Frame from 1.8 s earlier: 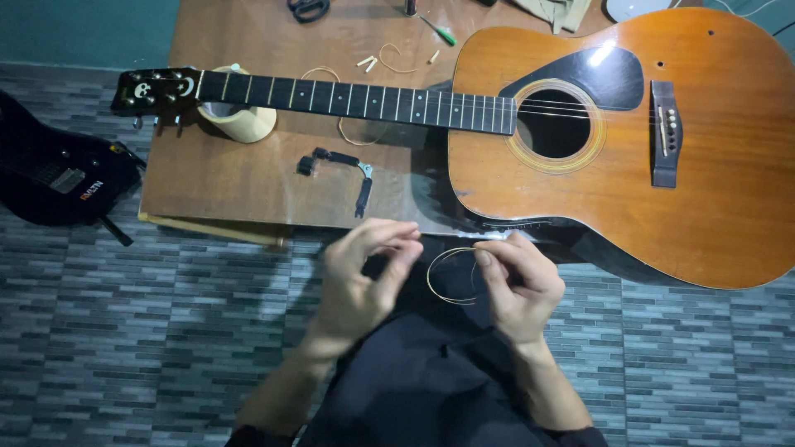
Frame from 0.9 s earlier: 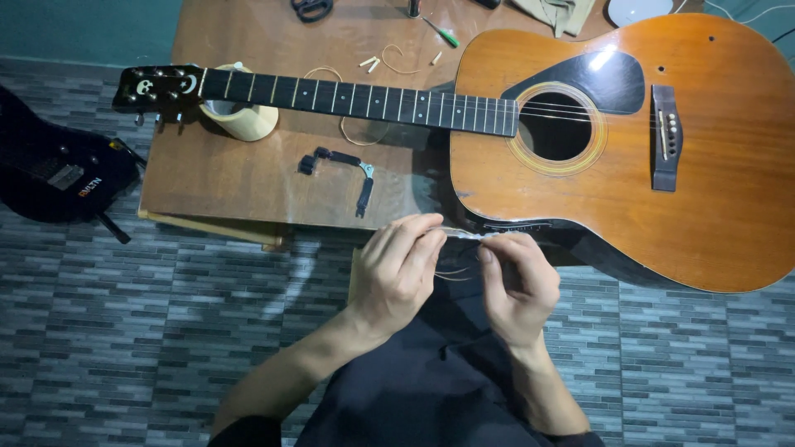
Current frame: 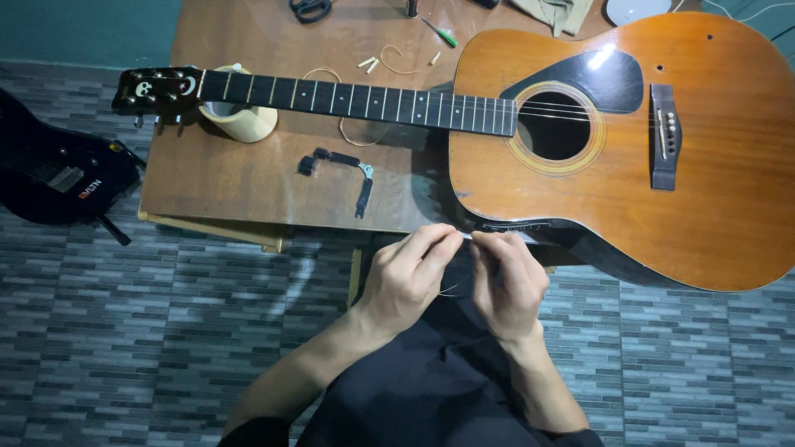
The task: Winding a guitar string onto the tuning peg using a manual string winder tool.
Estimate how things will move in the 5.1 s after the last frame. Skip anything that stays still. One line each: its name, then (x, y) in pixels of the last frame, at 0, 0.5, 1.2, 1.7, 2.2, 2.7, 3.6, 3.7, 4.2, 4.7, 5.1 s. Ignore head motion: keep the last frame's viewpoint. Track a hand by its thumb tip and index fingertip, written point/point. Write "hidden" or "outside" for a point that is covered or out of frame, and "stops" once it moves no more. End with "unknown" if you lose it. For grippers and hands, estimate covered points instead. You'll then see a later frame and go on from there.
coiled bronze guitar string: (456, 263) (449, 266) (450, 271) (449, 272) (455, 276) (452, 275) (435, 277) (438, 279) (451, 310) (432, 285) (438, 245)
left hand: (450, 241)/(464, 237) (451, 239)/(462, 237) (460, 256)/(465, 249) (450, 239)/(449, 256) (456, 245)/(448, 242) (448, 264)/(455, 254) (446, 262)/(445, 266) (445, 268)/(443, 274) (432, 316)/(418, 323) (452, 294)/(454, 263) (414, 222)/(422, 233)
right hand: (477, 243)/(470, 231) (469, 247)/(462, 236) (472, 248)/(464, 246) (470, 244)/(462, 239) (475, 249)/(466, 252) (470, 248)/(462, 253) (445, 263)/(440, 272) (444, 268)/(442, 273) (437, 329)/(431, 325) (467, 271)/(456, 272) (465, 250)/(454, 233)

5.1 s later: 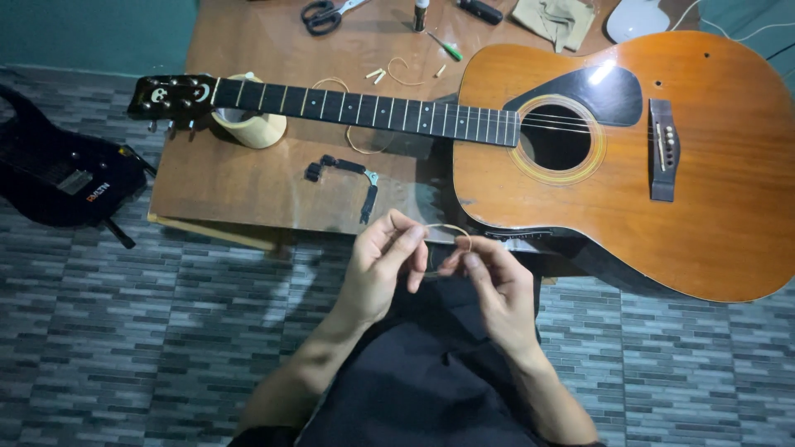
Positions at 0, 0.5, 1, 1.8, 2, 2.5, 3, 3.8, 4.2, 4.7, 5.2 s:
coiled bronze guitar string: (441, 250) (435, 239) (433, 256) (427, 227) (421, 207) (453, 246) (454, 251) (458, 271) (458, 259) (462, 267) (467, 253)
left hand: (417, 227)/(425, 238) (404, 218)/(412, 247) (387, 218)/(379, 248) (388, 209)/(390, 234) (353, 193)/(360, 220) (445, 227)/(452, 256) (433, 216)/(421, 238) (452, 254)/(463, 259) (451, 240)/(464, 228) (445, 246)/(464, 240) (456, 238)/(453, 234)
right hand: (466, 255)/(456, 239) (443, 246)/(441, 228) (472, 246)/(460, 253) (467, 254)/(448, 233) (493, 250)/(485, 229) (466, 243)/(471, 226) (483, 227)/(476, 250) (484, 236)/(477, 257) (486, 230)/(474, 247) (489, 232)/(478, 251) (490, 231)/(473, 244)

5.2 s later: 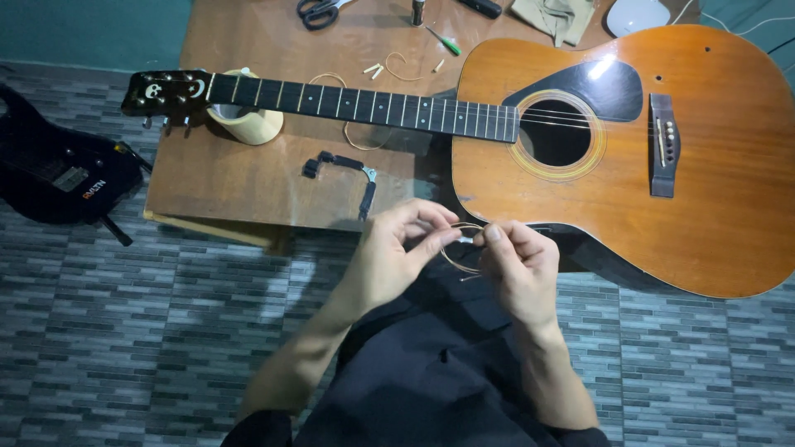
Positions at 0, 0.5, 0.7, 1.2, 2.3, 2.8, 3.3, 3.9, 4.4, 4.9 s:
coiled bronze guitar string: (467, 248) (466, 250) (461, 245) (471, 270) (463, 262) (458, 265) (462, 265) (463, 266) (460, 263) (454, 266)
left hand: (457, 234)/(453, 229) (466, 247)/(468, 246) (464, 239)/(461, 201) (432, 234)/(454, 236) (461, 261)/(452, 263) (449, 242)/(443, 243) (446, 245)/(450, 230) (441, 264)/(436, 264) (446, 251)/(443, 259) (442, 249)/(449, 241)
right hand: (490, 227)/(473, 239) (482, 225)/(467, 241) (482, 227)/(468, 236) (508, 236)/(499, 254) (476, 251)/(474, 250) (462, 251)/(459, 252) (450, 255)/(453, 251) (462, 261)/(465, 257) (468, 247)/(466, 243) (470, 247)/(465, 250)

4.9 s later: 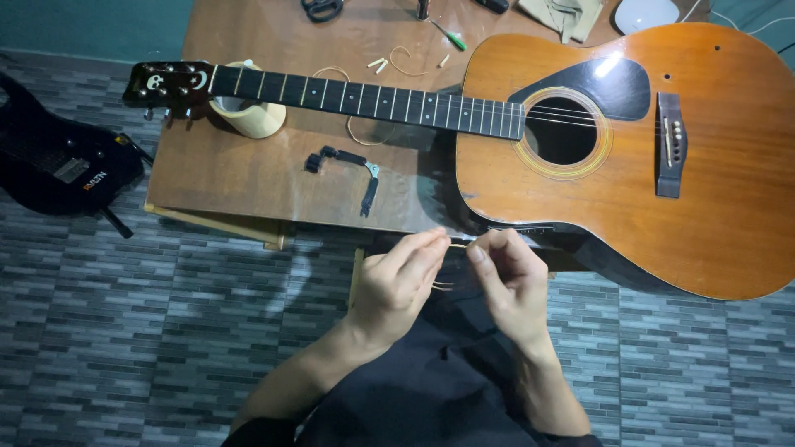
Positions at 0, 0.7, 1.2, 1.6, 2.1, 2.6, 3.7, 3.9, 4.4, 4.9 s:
coiled bronze guitar string: (457, 266) (456, 290) (456, 273) (454, 283) (451, 294) (463, 288) (454, 270) (451, 269) (446, 252) (410, 207)
left hand: (445, 248)/(452, 240) (448, 270)/(464, 283) (445, 257)/(459, 247) (447, 255)/(456, 273) (451, 267)/(458, 291) (457, 292)/(470, 291) (448, 270)/(465, 259) (453, 265)/(447, 262) (428, 220)/(432, 257) (364, 191)/(382, 222)
right hand: (473, 246)/(468, 249) (471, 258)/(470, 265) (454, 255)/(452, 252) (467, 260)/(466, 260) (469, 274)/(466, 273) (486, 274)/(480, 273) (466, 258)/(465, 269) (473, 249)/(457, 246) (465, 244)/(452, 221) (447, 256)/(439, 243)

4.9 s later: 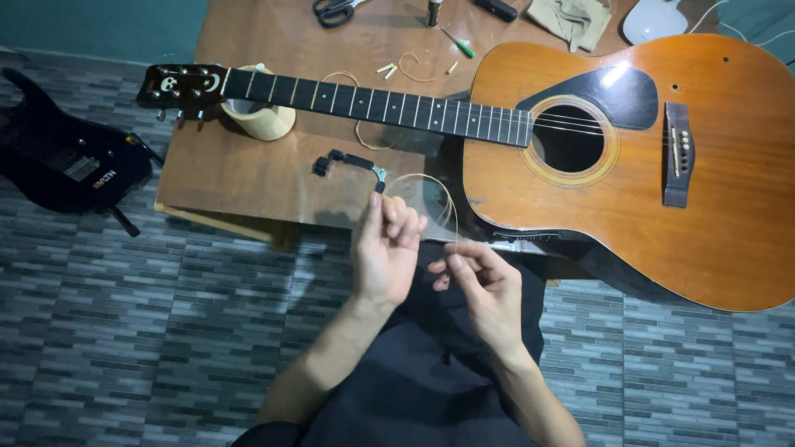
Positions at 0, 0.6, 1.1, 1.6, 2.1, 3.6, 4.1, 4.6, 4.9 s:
coiled bronze guitar string: (417, 209) (462, 228) (442, 253) (442, 253) (443, 245) (448, 268) (450, 247) (455, 259) (453, 261)
left hand: (372, 192)/(389, 223) (437, 249)/(444, 219) (441, 236)/(458, 231) (451, 225)/(428, 263) (437, 206)/(427, 244) (450, 244)/(446, 267) (448, 225)/(446, 252) (458, 238)/(452, 263) (450, 234)/(445, 260)
right hand: (453, 258)/(446, 246) (490, 228)/(484, 218) (472, 246)/(461, 235) (453, 239)/(451, 230) (452, 260)/(459, 223) (484, 232)/(487, 224) (472, 250)/(492, 245) (469, 263)/(459, 270) (538, 246)/(482, 229)

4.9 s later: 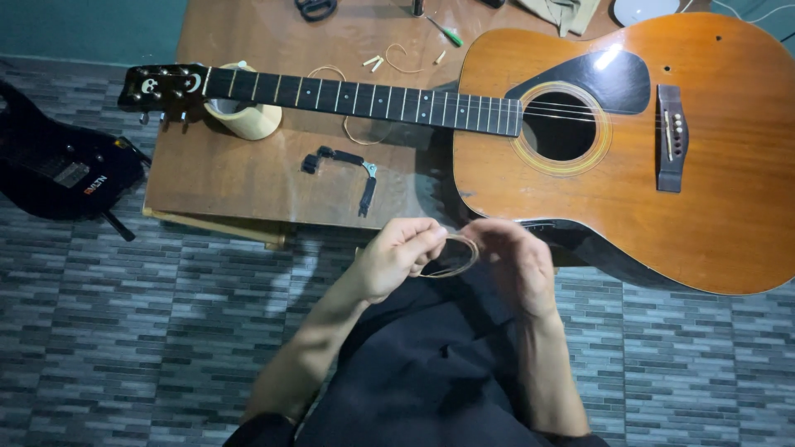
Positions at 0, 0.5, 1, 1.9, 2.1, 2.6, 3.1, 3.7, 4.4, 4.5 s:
coiled bronze guitar string: (446, 256) (451, 248) (446, 256) (454, 249) (451, 251) (452, 261) (446, 241) (445, 230) (439, 268) (437, 272)
left hand: (442, 229)/(437, 256) (438, 222)/(439, 250) (441, 224)/(439, 254) (441, 224)/(442, 250) (442, 222)/(443, 251) (441, 226)/(437, 253) (428, 213)/(432, 237) (415, 221)/(430, 230) (428, 291)/(438, 240) (430, 289)/(434, 250)
right hand: (530, 238)/(474, 222) (468, 233)/(486, 223) (477, 254)/(478, 225) (456, 238)/(471, 224) (473, 231)/(479, 219) (514, 235)/(468, 260) (482, 237)/(486, 208) (451, 240)/(463, 211) (450, 263)/(443, 251) (447, 265)/(442, 256)

